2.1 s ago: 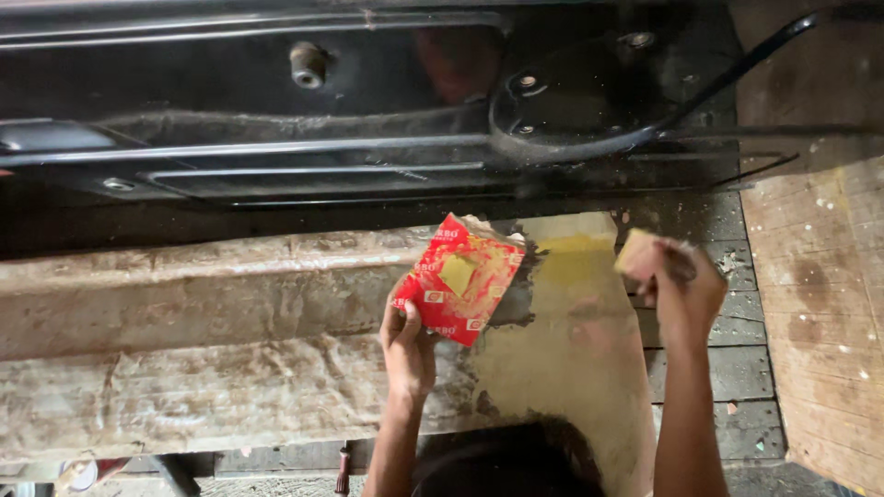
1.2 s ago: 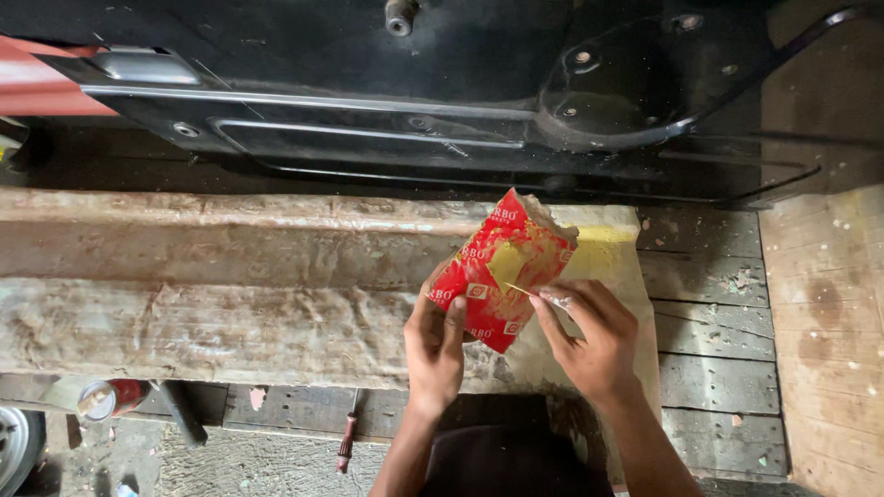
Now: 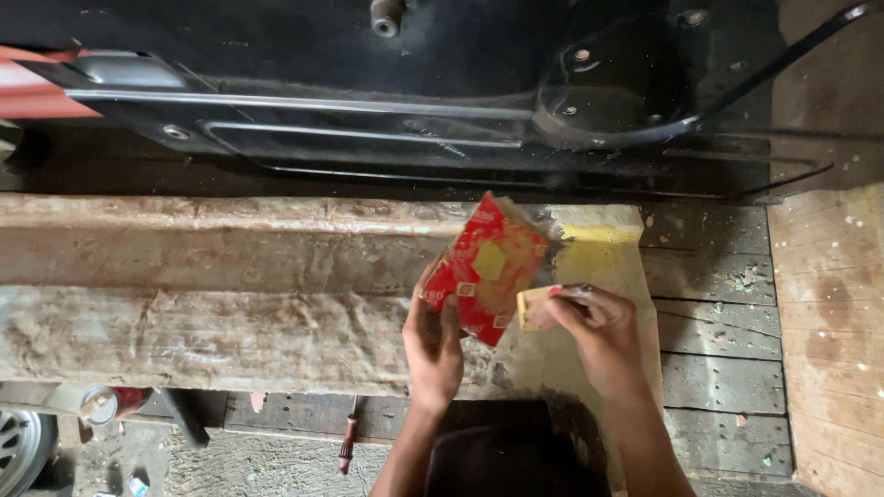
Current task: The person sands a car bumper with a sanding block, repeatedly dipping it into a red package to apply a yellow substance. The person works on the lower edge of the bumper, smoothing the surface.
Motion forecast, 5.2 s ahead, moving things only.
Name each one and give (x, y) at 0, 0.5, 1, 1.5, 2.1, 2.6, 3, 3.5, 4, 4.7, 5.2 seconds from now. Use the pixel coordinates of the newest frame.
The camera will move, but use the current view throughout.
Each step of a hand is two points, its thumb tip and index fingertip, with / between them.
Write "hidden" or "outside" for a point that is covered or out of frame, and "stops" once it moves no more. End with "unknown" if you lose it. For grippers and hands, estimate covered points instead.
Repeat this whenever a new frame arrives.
red cardboard putty palette: (485, 268) (458, 268) (467, 264) (459, 268) stops
small yellow-edged putty spreader: (539, 308) (601, 279) (601, 263) (580, 254) (594, 241) (582, 244) (604, 256) (575, 244) (572, 247) (604, 245) (615, 248)
left hand: (454, 299)/(445, 263) (426, 292)/(416, 262) (434, 285)/(429, 254) (425, 290)/(419, 261) (421, 290)/(411, 260) (431, 290)/(425, 263) (432, 287)/(429, 259) (432, 287)/(428, 261) (431, 290)/(426, 264) (425, 291)/(418, 265) (428, 289)/(426, 264)
right hand: (551, 306)/(549, 301) (610, 272)/(612, 262) (609, 270)/(604, 259) (587, 251)/(590, 245) (598, 253)/(606, 233) (593, 244)/(590, 245) (608, 253)/(607, 253) (573, 246)/(582, 245) (575, 254)/(580, 255) (604, 249)/(608, 245) (619, 253)/(621, 258)

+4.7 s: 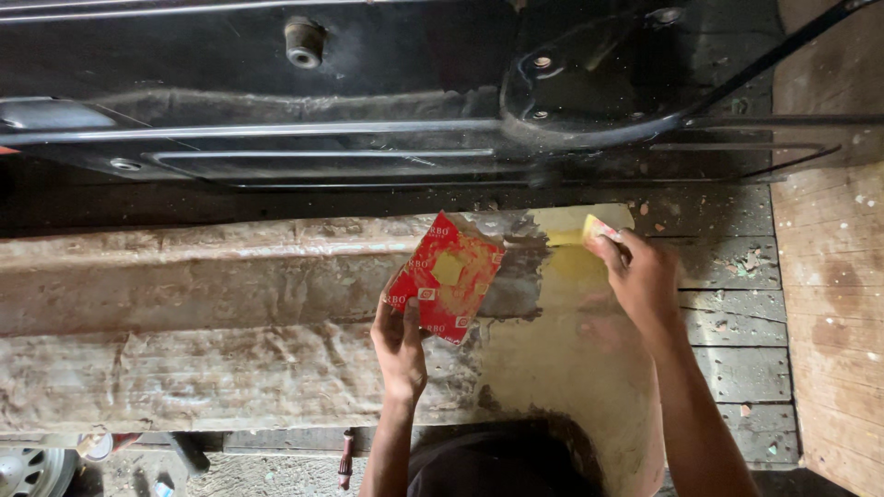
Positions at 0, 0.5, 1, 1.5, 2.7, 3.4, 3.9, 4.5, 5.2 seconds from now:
small yellow-edged putty spreader: (598, 235) (611, 233) (562, 239) (576, 237) (569, 234) (589, 235) (596, 240) (579, 229) (588, 234)
right hand: (599, 239)/(602, 234) (615, 239)/(618, 243) (564, 241)/(570, 235) (581, 245)/(586, 237) (580, 239)/(583, 233) (603, 238)/(602, 236) (602, 242)/(609, 245) (592, 227)/(591, 238) (593, 234)/(594, 225)

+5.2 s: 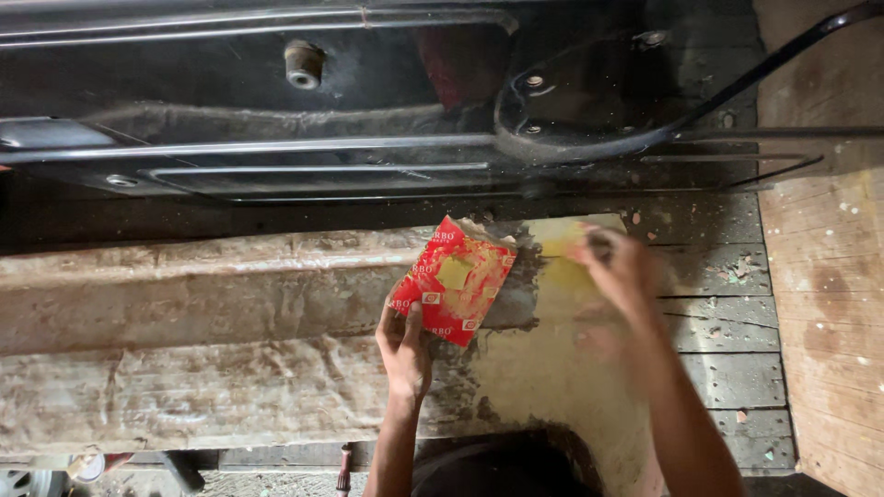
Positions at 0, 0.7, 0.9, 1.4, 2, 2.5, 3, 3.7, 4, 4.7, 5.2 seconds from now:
red cardboard putty palette: (453, 279) (452, 280) (453, 279) (452, 279) (465, 275) (471, 277) (466, 281) (488, 285) (487, 291) (459, 288) (444, 280)
small yellow-edged putty spreader: (581, 243) (605, 244) (651, 242) (672, 244) (558, 286) (578, 337) (559, 312) (551, 319) (549, 325) (580, 308) (556, 310)
left hand: (416, 303)/(413, 281) (414, 304)/(412, 283) (413, 303)/(410, 282) (413, 303)/(413, 284) (417, 306)/(413, 278) (421, 323)/(410, 284) (402, 331)/(391, 289) (439, 340)/(450, 306) (439, 344)/(448, 312) (413, 332)/(418, 300) (400, 325)/(402, 294)
right hand: (587, 243)/(587, 234) (610, 245)/(616, 236) (652, 241)/(655, 236) (678, 247)/(681, 243) (573, 290)/(566, 287) (571, 339)/(569, 334) (562, 307)/(555, 313) (567, 304)/(555, 299) (570, 308)/(550, 299) (588, 301)/(581, 298) (589, 315)/(579, 299)

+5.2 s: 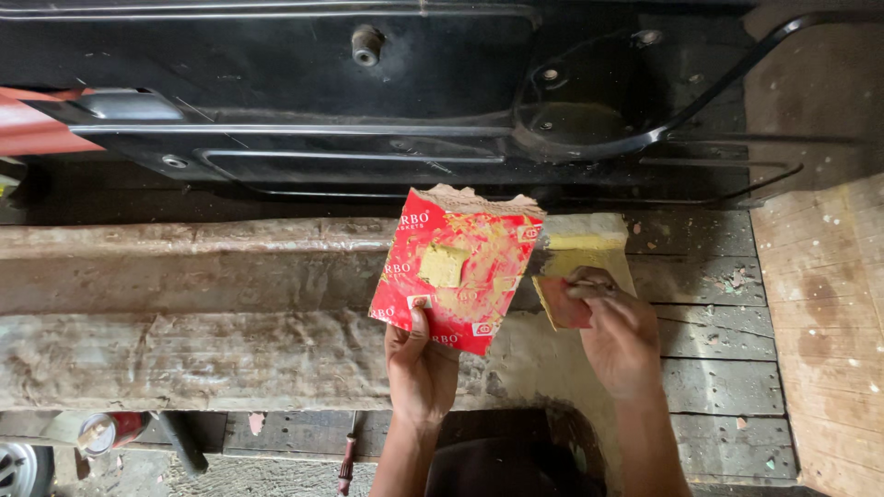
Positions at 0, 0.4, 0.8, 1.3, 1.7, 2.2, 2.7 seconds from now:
red cardboard putty palette: (457, 269) (460, 270) (492, 278) (480, 277) (470, 278) (473, 282) (482, 276)
small yellow-edged putty spreader: (562, 302) (565, 310) (549, 309) (534, 311) (525, 310) (588, 289) (572, 289)
left hand: (415, 308)/(417, 281) (420, 308)/(423, 280) (446, 313)/(456, 284) (441, 314)/(453, 287) (435, 315)/(444, 294) (434, 316)/(440, 292) (442, 310)/(449, 289)
right hand: (593, 308)/(584, 291) (575, 318)/(584, 282) (554, 309)/(551, 288) (542, 296)/(545, 286) (538, 292)/(534, 293) (608, 269)/(597, 270) (580, 281)/(592, 271)

